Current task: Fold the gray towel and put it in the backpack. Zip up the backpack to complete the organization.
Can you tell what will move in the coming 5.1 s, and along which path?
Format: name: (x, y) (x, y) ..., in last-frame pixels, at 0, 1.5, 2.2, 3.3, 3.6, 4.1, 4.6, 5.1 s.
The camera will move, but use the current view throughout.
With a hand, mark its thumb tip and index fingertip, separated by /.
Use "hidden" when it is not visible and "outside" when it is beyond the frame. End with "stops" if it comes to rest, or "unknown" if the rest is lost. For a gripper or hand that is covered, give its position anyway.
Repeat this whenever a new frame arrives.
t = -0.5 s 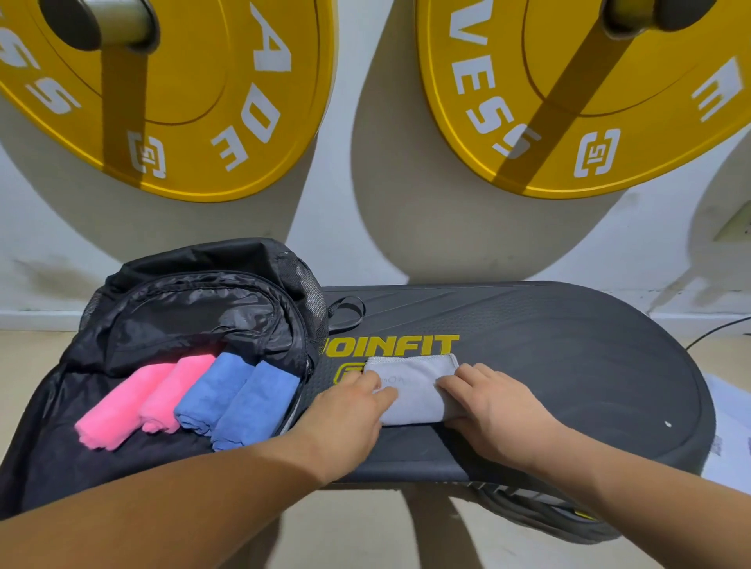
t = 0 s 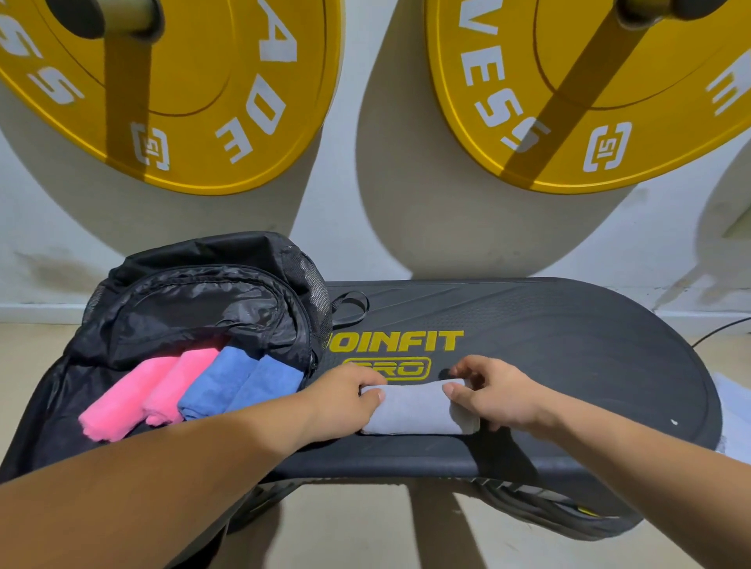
gray towel: (419, 408) (131, 402) (49, 408) (76, 392) (76, 392) hidden hidden hidden
gray and black backpack: (182, 370) (182, 370) (176, 400) (174, 393) (137, 406) (99, 418) (164, 371) (174, 375)
left hand: (381, 389)/(386, 394) (127, 417)/(122, 383) (38, 420)/(38, 399) (49, 392)/(55, 386) outside/(4, 347) outside (31, 358)/(53, 344) (62, 357)/(65, 362)
right hand: (445, 381)/(451, 386) (223, 342)/(235, 333) (157, 351)/(167, 317) (227, 287)/(262, 266) (166, 294)/(172, 290) (39, 438)/(57, 422) (6, 407)/(52, 337) (15, 394)/(75, 343)

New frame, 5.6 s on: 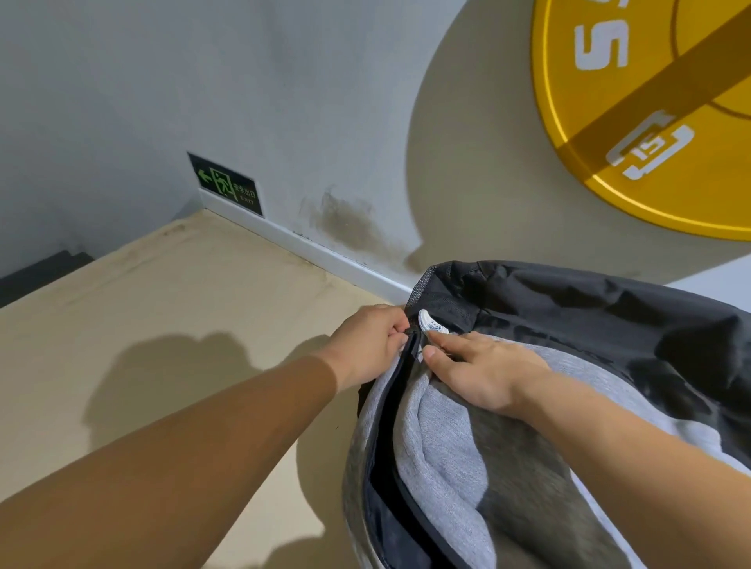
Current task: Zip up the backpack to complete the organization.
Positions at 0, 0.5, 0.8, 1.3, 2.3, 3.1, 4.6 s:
gray and black backpack: (552, 440) (567, 474) (578, 483) (597, 509) (579, 481) (587, 499) (565, 472)
left hand: (399, 334)/(402, 336) (370, 520)/(362, 539) (371, 561)/outside outside outside (382, 547)/outside outside
right hand: (424, 346)/(427, 328) (411, 359)/(427, 334) (420, 530)/(402, 472) outside/(415, 516) outside outside outside

